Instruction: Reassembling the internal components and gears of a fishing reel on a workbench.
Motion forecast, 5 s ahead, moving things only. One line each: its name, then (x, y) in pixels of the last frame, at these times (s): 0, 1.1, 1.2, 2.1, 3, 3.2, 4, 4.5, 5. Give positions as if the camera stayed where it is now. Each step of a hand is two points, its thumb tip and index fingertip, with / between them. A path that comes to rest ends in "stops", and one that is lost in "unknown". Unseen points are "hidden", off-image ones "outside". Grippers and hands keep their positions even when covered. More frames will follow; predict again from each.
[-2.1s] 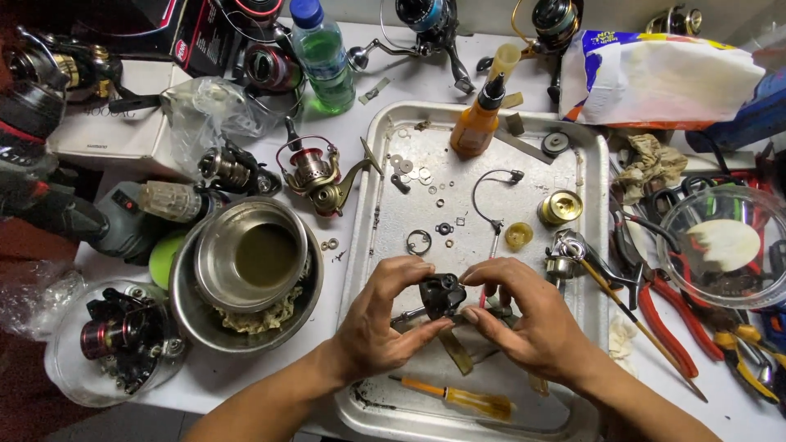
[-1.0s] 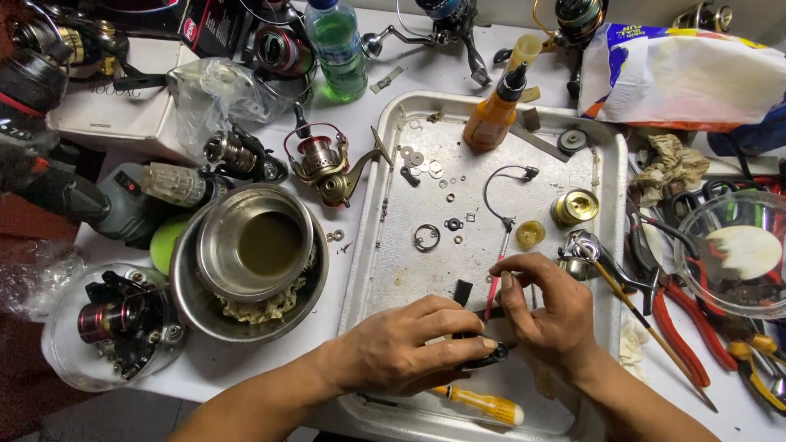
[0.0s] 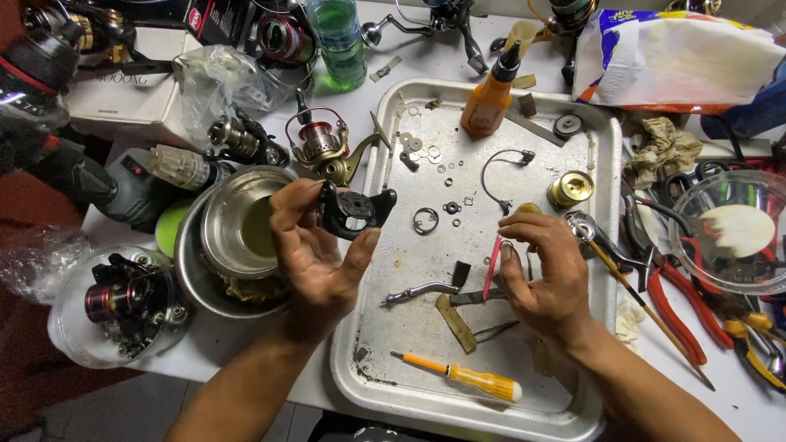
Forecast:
black plastic reel rotor: (354, 211) (285, 204) (285, 204) (297, 201) (383, 232) (393, 230) (405, 228) (405, 228) (417, 236)
left hand: (370, 235)/(308, 190) (308, 230)/(238, 189) (308, 230)/(234, 186) (320, 228)/(250, 184) (396, 258)/(363, 206) (405, 255)/(373, 201) (418, 251)/(395, 202) (417, 249)/(394, 201) (428, 260)/(404, 205)
right hand: (505, 246)/(500, 233) (423, 189)/(397, 151) (410, 189)/(396, 146) (423, 187)/(391, 163) (477, 241)/(468, 207) (485, 243)/(474, 210) (448, 234)/(430, 211) (439, 221)/(438, 201) (438, 227)/(441, 212)

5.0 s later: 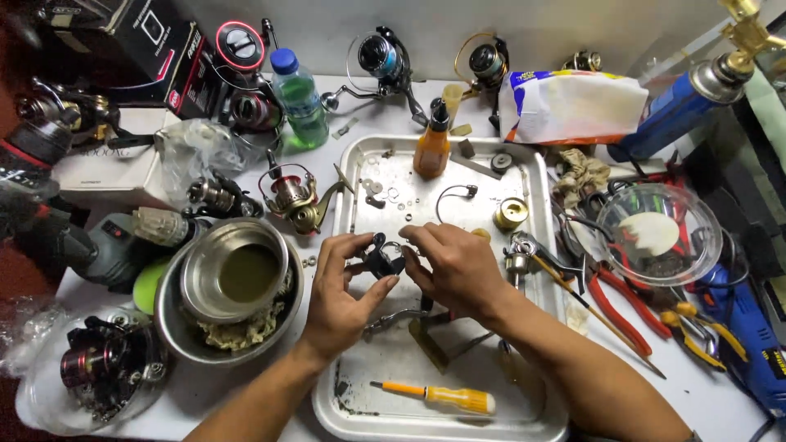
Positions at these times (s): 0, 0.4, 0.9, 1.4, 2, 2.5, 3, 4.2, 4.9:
black plastic reel rotor: (383, 259) (384, 261) (382, 259) (384, 263) (407, 281) (407, 279) (396, 271) (354, 258) (350, 249)
left hand: (395, 279)/(369, 234) (398, 281)/(373, 237) (394, 281)/(368, 234) (398, 284)/(367, 240) (414, 305)/(391, 252) (412, 304)/(396, 255) (401, 290)/(386, 249) (352, 266)/(338, 227) (363, 267)/(327, 234)
right hand: (401, 250)/(402, 237) (401, 253)/(398, 242) (403, 252)/(401, 244) (401, 291)/(395, 256) (412, 311)/(415, 266) (411, 306)/(412, 264) (406, 303)/(412, 269) (434, 267)/(434, 259) (449, 270)/(446, 254)

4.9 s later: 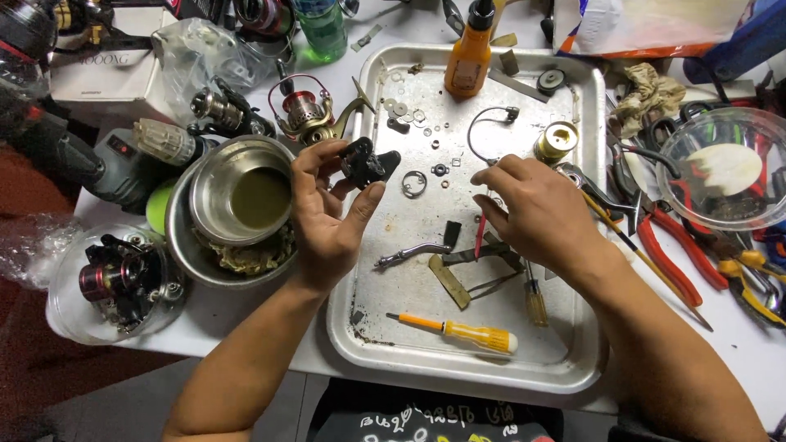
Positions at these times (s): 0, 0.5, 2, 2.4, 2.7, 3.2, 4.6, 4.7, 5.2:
black plastic reel rotor: (367, 165) (393, 174) (362, 162) (368, 165) (362, 160) (398, 183) (435, 215) (434, 216) (418, 205)
left hand: (382, 187)/(341, 146) (404, 196)/(373, 154) (376, 185)/(342, 149) (382, 187)/(351, 150) (374, 182)/(340, 146) (409, 206)/(381, 163) (440, 240)/(423, 198) (439, 241)/(423, 199) (421, 220)/(408, 168)
right hand: (479, 200)/(478, 182) (470, 199)/(471, 187) (464, 205)/(463, 192) (470, 206)/(469, 193) (471, 222)/(466, 207) (451, 230)/(446, 202) (441, 238)/(439, 196) (439, 239)/(439, 199) (443, 231)/(435, 214)

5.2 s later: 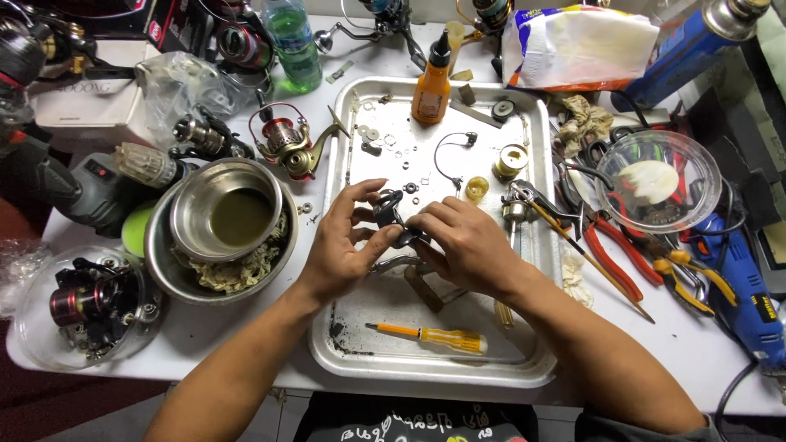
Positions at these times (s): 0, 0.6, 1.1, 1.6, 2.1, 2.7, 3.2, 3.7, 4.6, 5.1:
black plastic reel rotor: (393, 217) (408, 215) (412, 225) (413, 223) (408, 204) (401, 219) (336, 180) (325, 173) (353, 187) (323, 175)
left hand: (396, 230)/(383, 184) (409, 251)/(397, 240) (411, 254)/(390, 262) (413, 252)/(397, 255) (399, 227)/(398, 182) (398, 234)/(386, 171) (337, 200)/(322, 154) (325, 196)/(298, 146) (357, 214)/(338, 168) (335, 199)/(300, 162)
right hand: (417, 241)/(409, 226) (437, 209)/(425, 228) (438, 203)/(438, 240) (440, 203)/(442, 239) (436, 208)/(427, 219) (416, 236)/(416, 218) (419, 230)/(414, 207) (447, 223)/(425, 206) (450, 236)/(444, 225) (445, 251)/(441, 236)

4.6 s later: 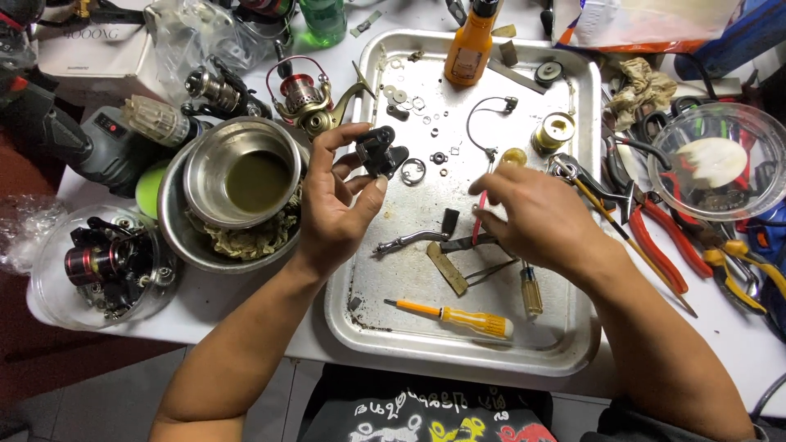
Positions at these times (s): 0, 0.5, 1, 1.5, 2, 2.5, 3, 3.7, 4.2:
black plastic reel rotor: (379, 151) (348, 136) (366, 148) (395, 165) (394, 180) (357, 142) (349, 141) (375, 158) (409, 181)
thin metal ring: (413, 171) (413, 171) (413, 171) (413, 171) (413, 171) (413, 171) (413, 171) (424, 152) (420, 182)
left hand: (383, 182)/(364, 129) (359, 164)/(322, 120) (372, 179)/(342, 130) (375, 179)/(388, 127) (379, 180)/(406, 135) (373, 159)/(344, 116) (347, 164)/(331, 114) (357, 162)/(371, 111) (418, 214)/(398, 143)
right hand: (482, 212)/(475, 199) (474, 228)/(470, 211) (482, 213)/(477, 196) (482, 213)/(480, 194) (480, 213)/(478, 194) (496, 195)/(496, 175) (471, 189)/(476, 169) (426, 170)/(424, 134) (429, 200)/(424, 157)

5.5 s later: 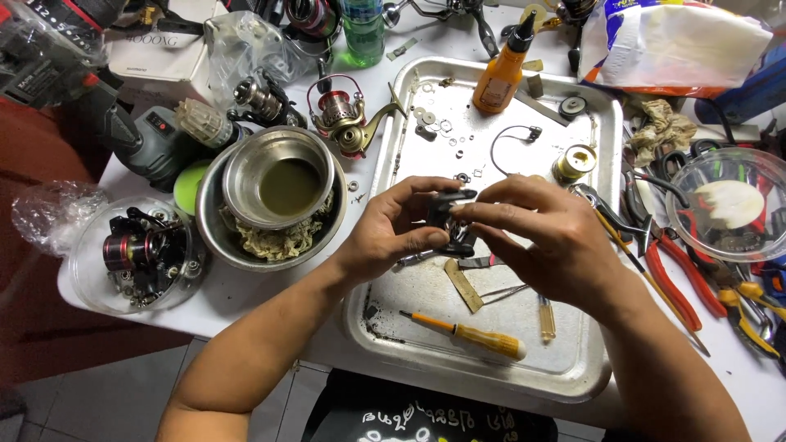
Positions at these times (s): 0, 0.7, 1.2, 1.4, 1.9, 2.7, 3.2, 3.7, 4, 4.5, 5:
black plastic reel rotor: (451, 221) (451, 231) (450, 230) (446, 227) (449, 221) (449, 215) (449, 211) (451, 219) (451, 216) (449, 215) (380, 163)
thin metal ring: (458, 226) (457, 239) (457, 234) (455, 230) (460, 230) (456, 222) (454, 211) (454, 217) (454, 216) (453, 215) (381, 160)
left hand: (443, 238)/(456, 188) (448, 253)/(461, 199) (441, 245)/(459, 196) (437, 243)/(457, 192) (445, 250)/(453, 192) (447, 247)/(449, 181) (427, 216)/(459, 172) (439, 225)/(465, 182) (444, 214)/(470, 189) (442, 211)/(468, 190) (370, 160)/(385, 131)
right hand: (473, 229)/(456, 211) (471, 232)/(466, 223) (467, 237)/(462, 212) (458, 258)/(462, 208) (460, 246)/(465, 210) (465, 239)/(467, 209) (471, 228)/(474, 194) (474, 219)/(479, 207) (472, 218)/(476, 206) (470, 217)/(475, 206) (530, 171)/(524, 164)

